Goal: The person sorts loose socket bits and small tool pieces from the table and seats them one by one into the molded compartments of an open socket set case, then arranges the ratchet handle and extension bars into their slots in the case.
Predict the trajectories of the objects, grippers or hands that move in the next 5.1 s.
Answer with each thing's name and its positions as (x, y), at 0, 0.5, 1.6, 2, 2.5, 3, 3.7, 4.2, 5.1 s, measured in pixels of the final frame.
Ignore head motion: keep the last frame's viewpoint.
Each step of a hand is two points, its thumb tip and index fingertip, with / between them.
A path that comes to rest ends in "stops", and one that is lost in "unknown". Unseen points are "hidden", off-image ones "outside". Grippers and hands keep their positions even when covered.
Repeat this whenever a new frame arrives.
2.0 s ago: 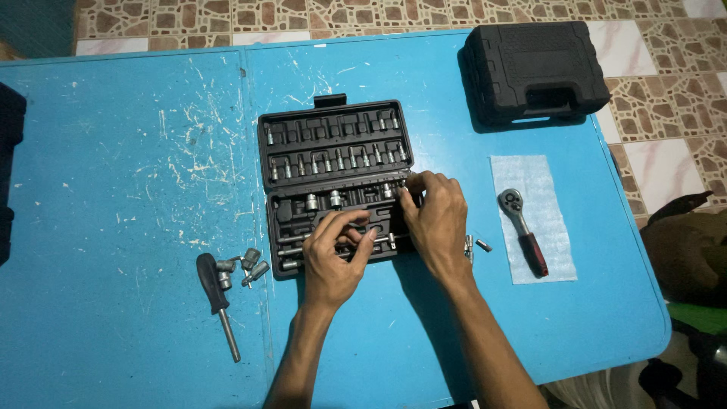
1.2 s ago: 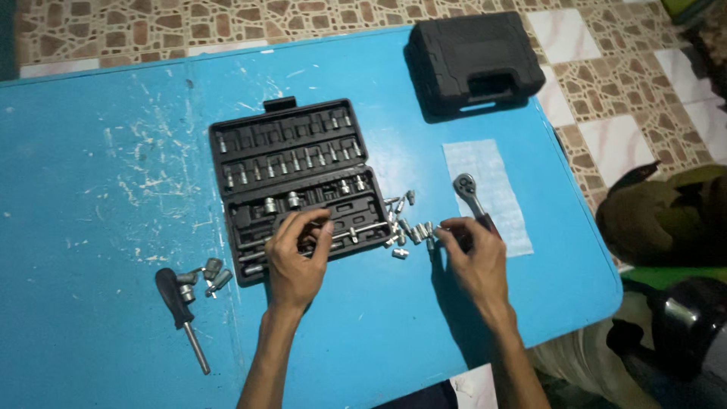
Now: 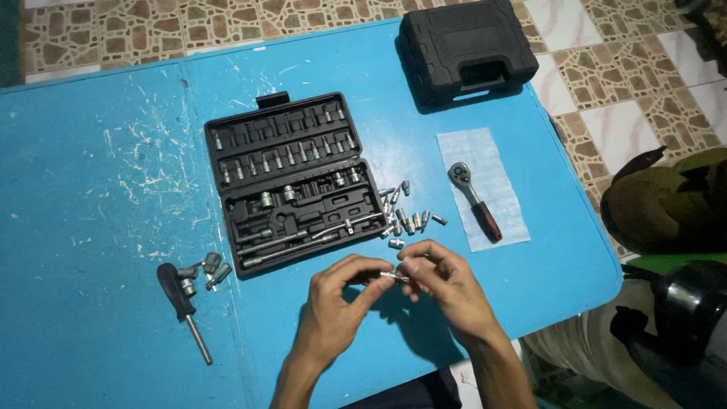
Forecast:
dark-tipped bit socket: (393, 275) (337, 267) (260, 244) (228, 187) (227, 149) (232, 135) (239, 129) (296, 114) (319, 111)
chrome bit socket: hidden (420, 219) (402, 233) (378, 208) (335, 158) (317, 107) (348, 107) (363, 112) (371, 115)
left hand: (388, 284)/(389, 270) (334, 276)/(336, 270) (269, 255)/(275, 247) (234, 194)/(226, 178) (231, 155)/(223, 144) (233, 137)/(232, 127) (239, 133)/(237, 132) (296, 116)/(291, 114) (318, 115)/(312, 111)
right hand: (412, 263)/(403, 260) (426, 232)/(422, 209) (405, 239)/(410, 236) (382, 208)/(371, 202) (333, 161)/(335, 163) (315, 108)/(317, 112) (353, 98)/(347, 96) (368, 104)/(365, 101) (380, 106)/(376, 104)

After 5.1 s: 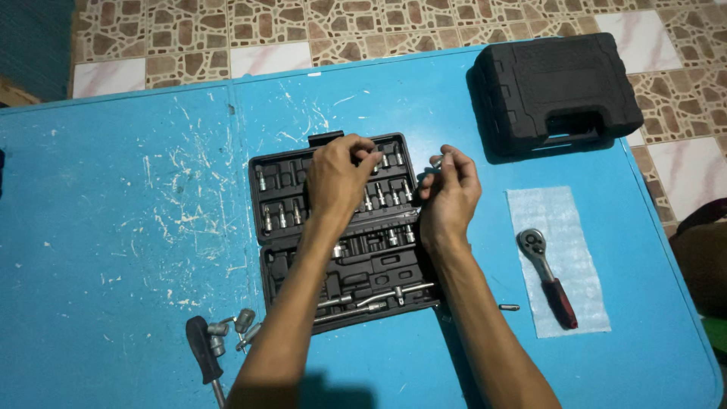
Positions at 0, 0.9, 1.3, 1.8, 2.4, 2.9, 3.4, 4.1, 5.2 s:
dark-tipped bit socket: (376, 153) hidden hidden (280, 182) (351, 168) (365, 158) stops
chrome bit socket: (437, 164) (421, 164) (416, 166) (413, 167) (420, 168) hidden hidden hidden (428, 134)
left hand: (374, 158)/(367, 152) (383, 173)/(360, 151) (357, 166)/(358, 153) (284, 187)/(274, 182) (353, 179)/(350, 170) (371, 168)/(363, 166) (373, 168)/(363, 164) (374, 166)/(362, 163) (371, 164)/(360, 158)
right hand: (450, 156)/(444, 150) (429, 158)/(424, 153) (423, 160)/(420, 155) (419, 163)/(416, 157) (435, 159)/(423, 152) (392, 146)/(412, 147) (386, 148)/(410, 144) (392, 148)/(413, 141) (436, 122)/(441, 132)

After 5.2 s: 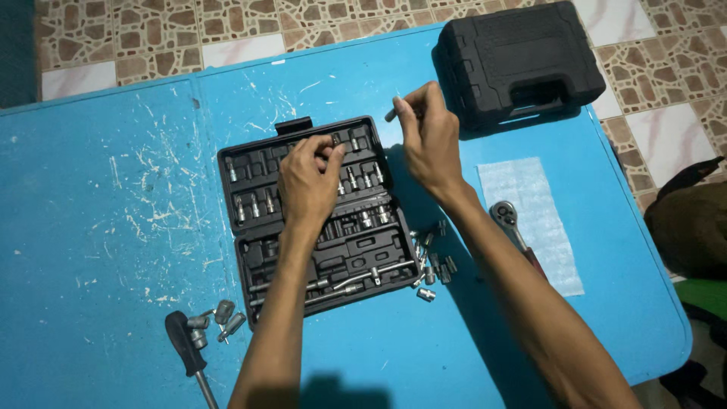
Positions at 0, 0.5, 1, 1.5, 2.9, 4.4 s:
chrome bit socket: (392, 114) (417, 142) (399, 156) (389, 160) (383, 160) (374, 150)
left hand: (341, 148)/(330, 144) (373, 148)/(363, 130) (374, 137)/(362, 132) (376, 144)/(365, 133) (354, 142)/(348, 129) (345, 153)/(329, 162)
right hand: (398, 101)/(405, 111) (425, 129)/(428, 140) (406, 144)/(407, 152) (393, 152)/(398, 161) (386, 146)/(391, 156) (377, 161)/(367, 128)

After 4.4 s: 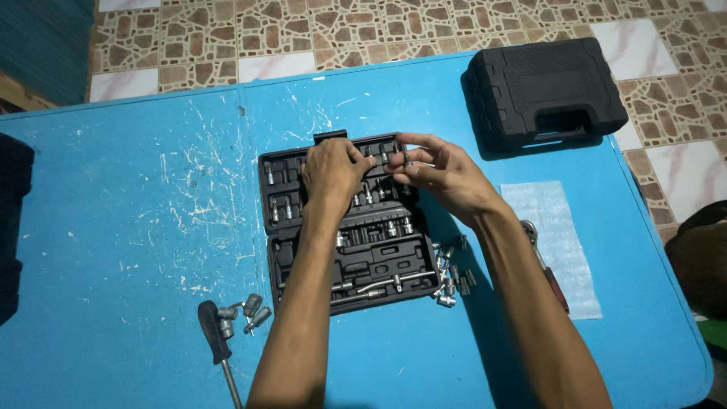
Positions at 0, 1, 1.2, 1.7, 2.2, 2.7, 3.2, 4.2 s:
chrome bit socket: (406, 160) (392, 152) (382, 146) (355, 147) (354, 161) hidden hidden (358, 161)
left hand: (376, 162)/(360, 169) (377, 166)/(359, 166) (372, 168)/(357, 158) (345, 178)/(343, 154) (347, 186)/(350, 173) (293, 213)/(295, 197) (248, 291)/(250, 272) (456, 315)/(453, 297)
right hand: (408, 171)/(400, 140) (393, 152)/(398, 143) (385, 149)/(389, 141) (357, 153)/(368, 148) (356, 162)/(366, 157) (351, 165)/(371, 166) (349, 162)/(368, 164) (470, 304)/(476, 286)

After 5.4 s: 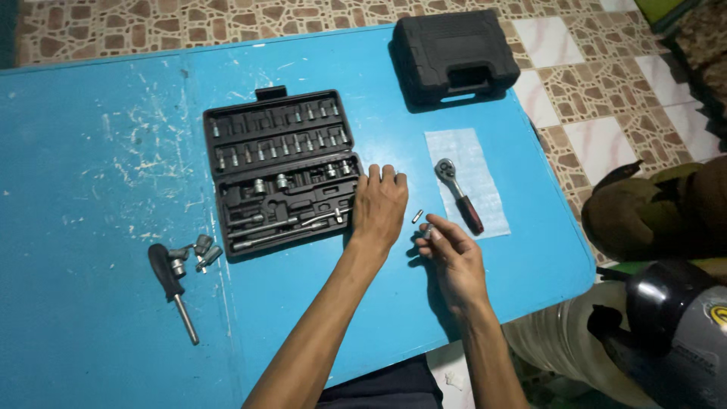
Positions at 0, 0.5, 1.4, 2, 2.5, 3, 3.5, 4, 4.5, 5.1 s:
medium chrome socket: (428, 231) (423, 240) (371, 262) (350, 258) (326, 176) (313, 173) stops
medium chrome socket: hidden hidden (307, 266) (285, 269) (269, 197) (277, 194) (276, 192) (297, 195) (320, 187) (312, 165)
left hand: (396, 194)/(395, 183) (402, 195)/(401, 190) (309, 280)/(316, 245) (287, 278)/(296, 248) (280, 210)/(272, 189) (289, 205)/(276, 183) (289, 203)/(275, 182) (304, 209)/(294, 186) (323, 215)/(302, 177) (302, 199)/(281, 175)
right hand: (433, 232)/(428, 217) (432, 246)/(422, 226) (376, 262)/(363, 252) (346, 266)/(341, 249) (314, 180)/(322, 166) (304, 170)/(311, 157) (327, 156)/(327, 149) (315, 202)/(313, 195) (325, 194)/(331, 188) (318, 172)/(326, 165)

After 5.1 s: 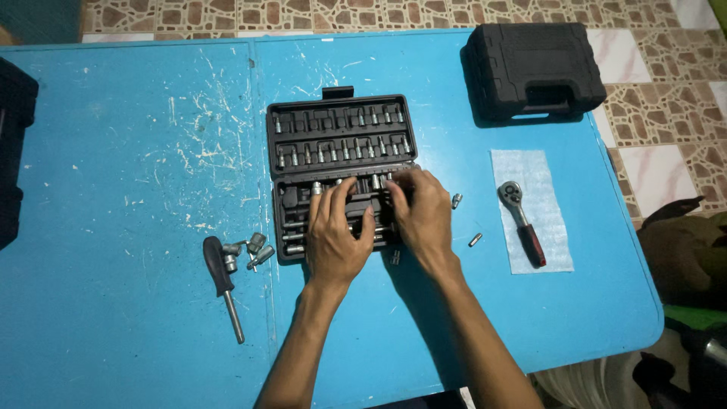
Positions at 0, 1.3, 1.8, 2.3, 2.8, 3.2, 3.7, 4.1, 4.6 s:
small chrome socket: (457, 200) (457, 195) (462, 217) (433, 259) (430, 269) (427, 269) (425, 269) (429, 197) (410, 173)
left hand: (368, 209)/(351, 183) (419, 219)/(417, 202) (442, 229)/(439, 209) (434, 255)/(439, 246) (432, 262)/(434, 247) (429, 263)/(435, 249) (427, 260)/(434, 245) (416, 246)/(414, 228) (400, 268)/(390, 251)
right hand: (389, 183)/(398, 177) (467, 209)/(469, 183) (472, 227)/(475, 218) (437, 276)/(450, 261) (431, 286)/(452, 255) (428, 288)/(451, 257) (428, 282)/(444, 255) (432, 201)/(440, 193) (420, 177)/(427, 169)

